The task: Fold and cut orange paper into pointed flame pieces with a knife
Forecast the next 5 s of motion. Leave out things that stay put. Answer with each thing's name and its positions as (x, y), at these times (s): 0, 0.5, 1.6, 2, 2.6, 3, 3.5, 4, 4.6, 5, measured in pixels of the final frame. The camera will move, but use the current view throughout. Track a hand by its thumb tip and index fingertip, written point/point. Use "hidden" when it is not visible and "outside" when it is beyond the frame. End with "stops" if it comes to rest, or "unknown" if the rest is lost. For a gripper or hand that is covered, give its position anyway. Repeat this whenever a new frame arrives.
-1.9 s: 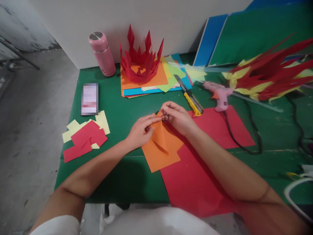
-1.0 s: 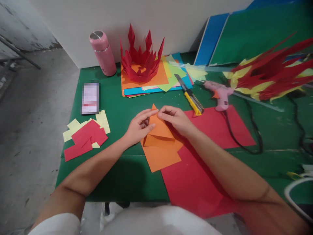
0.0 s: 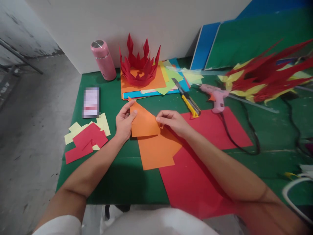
orange paper sheet folded into a triangle: (143, 122) (143, 124) (152, 118) (150, 126) (149, 130) (148, 129) (148, 123) stops
left hand: (137, 110)/(134, 101) (135, 107)/(132, 104) (142, 113)/(134, 101) (133, 108)/(136, 106) (145, 121)/(150, 121) (144, 122)/(149, 117) (147, 121)/(148, 123) (149, 127)/(150, 118) (145, 124)/(151, 121) (144, 123)/(150, 123)
right hand: (154, 118)/(158, 123) (154, 120)/(160, 124) (152, 121)/(155, 113) (160, 121)/(153, 124) (158, 131)/(151, 133) (160, 133)/(157, 136) (155, 125)/(156, 126) (153, 123)/(157, 124) stops

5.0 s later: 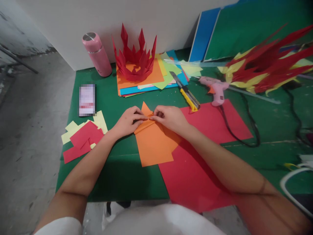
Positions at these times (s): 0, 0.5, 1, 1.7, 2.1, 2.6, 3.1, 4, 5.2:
right hand: (150, 117)/(156, 118) (150, 117)/(156, 118) (153, 117)/(158, 117) (153, 120)/(157, 120) (153, 122)/(157, 124) (155, 117)/(152, 120) (158, 117)/(152, 121) (149, 128)/(145, 128) (165, 118)/(159, 123)

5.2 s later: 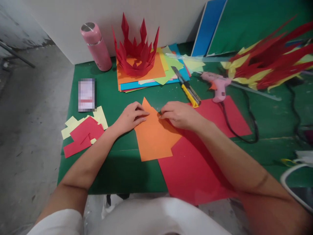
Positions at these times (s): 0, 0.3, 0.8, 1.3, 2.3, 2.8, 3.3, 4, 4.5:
yellow utility knife: (188, 88) (186, 88) (192, 81) (172, 109) (172, 108) (172, 109) (172, 109) (171, 111) (170, 113)
left hand: (146, 118)/(149, 115) (149, 123)/(149, 114) (147, 123)/(149, 106) (146, 123)/(149, 115) stops
right hand: (165, 114)/(159, 119) (187, 96)/(182, 90) (193, 95)/(193, 79) (183, 111)/(170, 107) (177, 109)/(164, 112) (173, 111)/(161, 113) (174, 112)/(162, 114) (174, 114)/(162, 116) (173, 116)/(161, 118)

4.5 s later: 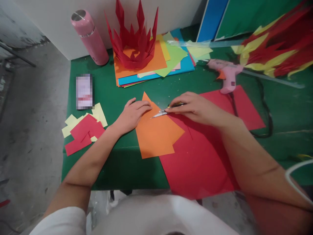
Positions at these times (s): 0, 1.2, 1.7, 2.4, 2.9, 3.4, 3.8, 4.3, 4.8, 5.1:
yellow utility knife: (172, 107) (171, 109) (169, 111) (168, 113) (168, 112) (168, 113) (168, 114) (167, 115) (162, 119) (175, 108)
left hand: (142, 109)/(151, 110) (143, 110)/(153, 111) (144, 110)/(153, 111) (143, 110)/(148, 115) (140, 120)/(150, 115) (137, 125)/(153, 112) (136, 127)/(153, 112) (135, 123)/(153, 113) (134, 120)/(152, 113) (143, 123)/(151, 113)
right hand: (175, 110)/(162, 113) (173, 112)/(160, 114) (172, 114)/(160, 116) (170, 115)/(159, 117) (170, 115)/(159, 117) (170, 115)/(158, 119) (169, 116)/(157, 119) (167, 117)/(156, 120) (163, 120)/(154, 124) (180, 110)/(168, 110)

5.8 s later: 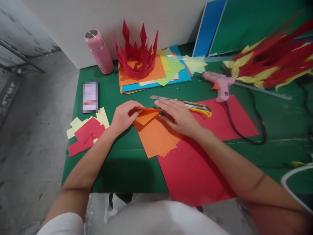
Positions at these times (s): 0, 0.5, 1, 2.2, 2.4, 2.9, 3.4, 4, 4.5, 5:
orange paper sheet folded into a triangle: (149, 114) (139, 113) (143, 106) (164, 85) stops
orange paper sheet: (156, 137) (156, 137) (156, 137) (156, 137) (155, 132) (154, 120) (151, 124) (153, 124) stops
small orange paper strip: (143, 120) (126, 122) (110, 123) (104, 131) stops
left hand: (140, 109)/(143, 110) (132, 116)/(128, 110) (115, 119)/(107, 107) (142, 130)/(138, 111) (141, 121)/(141, 108) (146, 114)/(137, 112) (149, 116)/(146, 113) (152, 120)/(143, 110) (153, 121)/(142, 111) (153, 121)/(143, 115)
right hand: (161, 116)/(152, 104) (158, 113)/(156, 110) (161, 106)/(157, 107) (151, 126)/(148, 109) (156, 116)/(152, 106) (161, 110)/(160, 105) (148, 128)/(140, 108) (152, 117)/(154, 121) (151, 118)/(156, 117) (152, 115)/(153, 117)

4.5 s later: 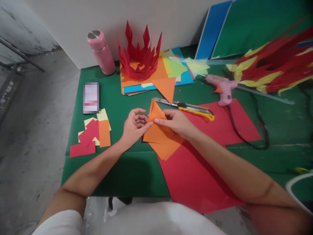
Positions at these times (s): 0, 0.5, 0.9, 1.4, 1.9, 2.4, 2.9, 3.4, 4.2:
orange paper sheet: (157, 126) (159, 126) (160, 128) (161, 129) (162, 133) stops
left hand: (155, 123)/(144, 113) (155, 124)/(145, 118) (157, 126)/(148, 120) (155, 125)/(150, 124) (153, 127)/(159, 126) (151, 128)/(160, 124) (153, 127)/(162, 123) (151, 128)/(162, 123) (148, 130)/(166, 121)
right hand: (153, 120)/(158, 120) (154, 118)/(155, 119) (155, 118)/(155, 118) (154, 118)/(156, 119) (158, 112)/(162, 116) stops

